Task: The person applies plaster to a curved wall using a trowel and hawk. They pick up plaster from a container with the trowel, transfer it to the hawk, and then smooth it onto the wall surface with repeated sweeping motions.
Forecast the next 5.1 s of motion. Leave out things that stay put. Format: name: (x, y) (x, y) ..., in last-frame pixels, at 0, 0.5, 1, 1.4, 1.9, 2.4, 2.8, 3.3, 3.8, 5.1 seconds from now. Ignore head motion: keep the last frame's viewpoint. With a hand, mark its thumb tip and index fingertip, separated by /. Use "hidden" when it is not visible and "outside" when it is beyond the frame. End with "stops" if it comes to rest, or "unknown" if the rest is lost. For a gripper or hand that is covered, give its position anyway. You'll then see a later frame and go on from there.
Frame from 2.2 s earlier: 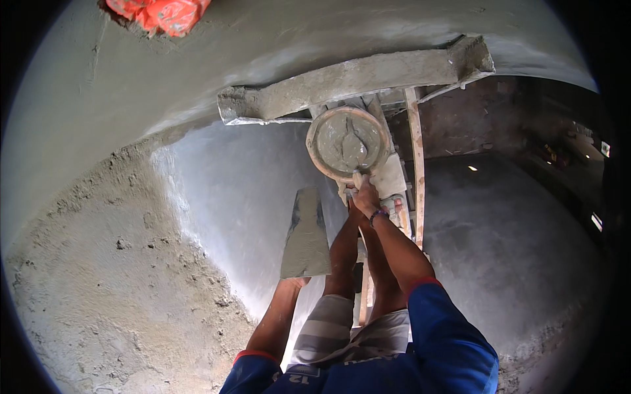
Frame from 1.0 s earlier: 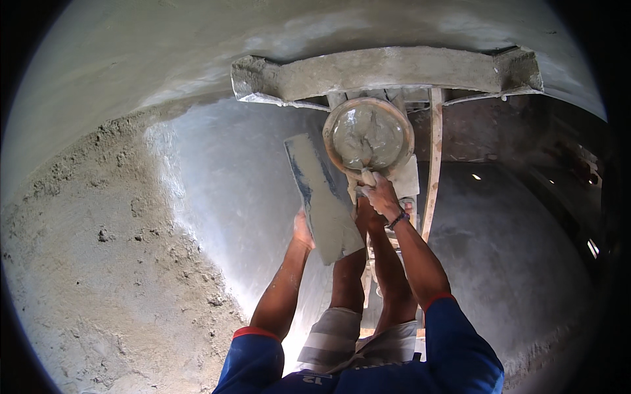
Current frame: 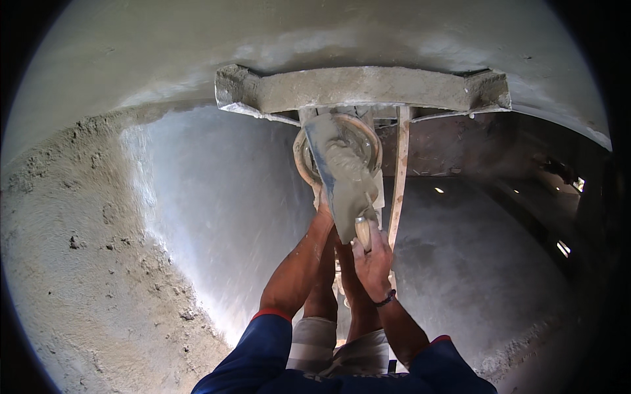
large rectangular steel plastering trowel: (338, 177) (350, 182) (331, 188) (364, 182) (464, 189) (488, 219) (489, 223) (506, 152) (513, 81) hidden
small wooden-handled scooping trowel: (357, 202) (364, 234) (357, 186) hidden hidden hidden hidden (340, 192) stops
left hand: (330, 176)/(346, 171) (337, 181)/(353, 180) (324, 191)/(339, 191) (354, 185)/(368, 188) (462, 182)/(469, 188) (522, 179)/(521, 191) (525, 184)/(516, 193) (444, 112)/(434, 121) (247, 186)/(261, 190) (255, 197)/(270, 193)
right hand: (359, 242)/(370, 222) (366, 273)/(379, 254) (364, 208)/(368, 202) (369, 211)/(364, 197) (449, 263)/(441, 228) (452, 267)/(448, 236) (470, 242)/(464, 221) (494, 164)/(492, 148) (526, 108)/(516, 90) unknown

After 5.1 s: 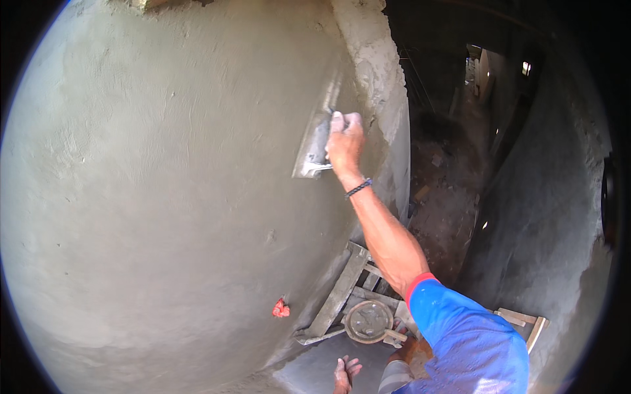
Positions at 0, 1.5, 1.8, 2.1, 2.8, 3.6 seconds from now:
large rectangular steel plastering trowel: (320, 123) (344, 161) (329, 104) (297, 67) (197, 116) (373, 237)
left hand: (337, 359)/(347, 356) (206, 370)/(190, 373) (215, 366)/(195, 368) unknown
right hand: (337, 117)/(339, 126) (365, 157)/(352, 165) (354, 98)/(340, 111) (327, 47)/(316, 64) (199, 106)/(223, 117) (387, 222)/(381, 231)

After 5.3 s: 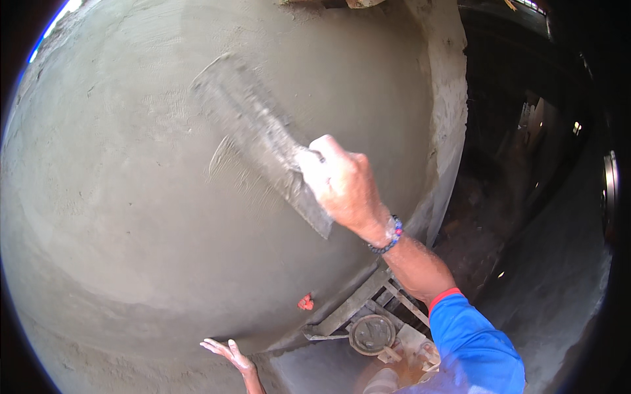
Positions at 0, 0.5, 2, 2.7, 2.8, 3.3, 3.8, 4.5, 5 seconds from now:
large rectangular steel plastering trowel: (264, 138) (335, 274) (381, 256) (319, 227) (308, 264) (399, 239) (308, 250) (374, 262) (363, 288)
right hand: (305, 156)/(316, 158) (345, 279)/(333, 284) (391, 256)/(383, 259) (329, 255)/(336, 255) (326, 279)/(333, 271) (406, 237)/(401, 242) (320, 266)/(324, 265) (383, 259)/(377, 265) (380, 276)/(374, 281)

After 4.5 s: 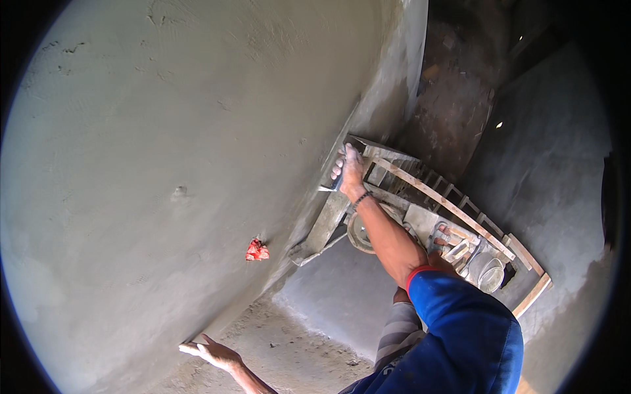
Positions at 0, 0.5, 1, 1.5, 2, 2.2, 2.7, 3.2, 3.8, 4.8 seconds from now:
large rectangular steel plastering trowel: (337, 150) (328, 203) (327, 148) (323, 208) (335, 133) (272, 155) (335, 192) (305, 177) (274, 220) (182, 264)
right hand: (349, 143)/(344, 154) (349, 178)/(342, 187) (338, 147)/(334, 158) (334, 197)/(331, 207) (346, 127)/(340, 136) (283, 165)/(282, 175) (348, 183)/(340, 195) (315, 175)/(309, 184) (285, 225)/(293, 212) (215, 273)/(224, 258)

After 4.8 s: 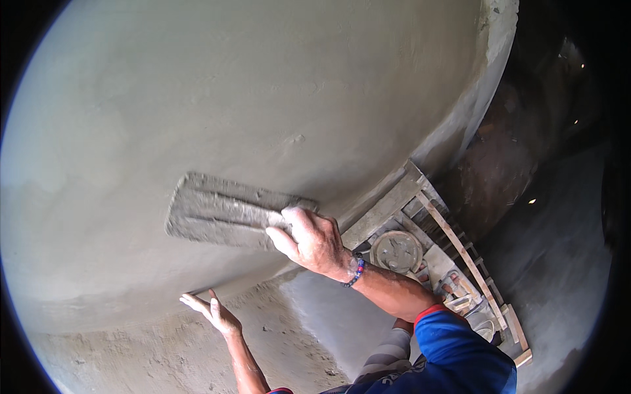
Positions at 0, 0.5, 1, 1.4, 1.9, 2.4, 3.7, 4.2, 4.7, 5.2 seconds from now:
large rectangular steel plastering trowel: (242, 213) (262, 214) (217, 60) (331, 185) (404, 115) (337, 216) outside (313, 168) (302, 80) (340, 196)
right hand: (272, 232)/(287, 221) (280, 229)/(288, 217) (286, 46)/(314, 8) (348, 191)/(358, 180) (413, 129)/(426, 119) (355, 222)/(364, 212) outside (344, 177)/(358, 161) (351, 94)/(376, 83) (362, 200)/(373, 189)

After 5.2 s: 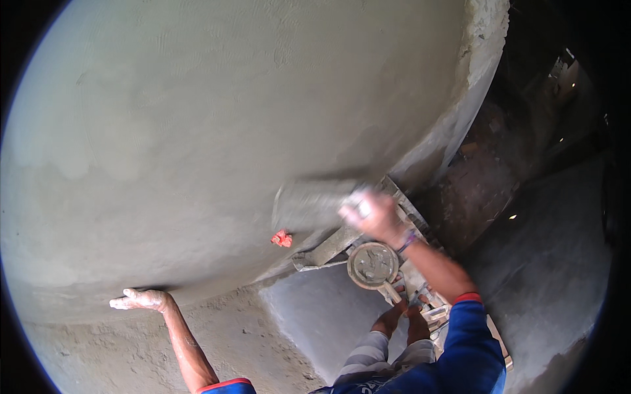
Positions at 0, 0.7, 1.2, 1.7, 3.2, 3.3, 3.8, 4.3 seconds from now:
large rectangular steel plastering trowel: (323, 204) (288, 226) (265, 225) (218, 148) (244, 219) (278, 152) (299, 247) (292, 105)
left hand: (122, 290)/(111, 300) (122, 290)/(109, 300) (128, 281)/(115, 295) (123, 277)/(109, 293) unknown
right hand: (343, 208)/(353, 199) (299, 231)/(309, 224) (276, 232)/(287, 225) (255, 160)/(271, 141) (272, 246)/(272, 223) (299, 178)/(302, 151) (309, 246)/(301, 236) (322, 126)/(329, 96)

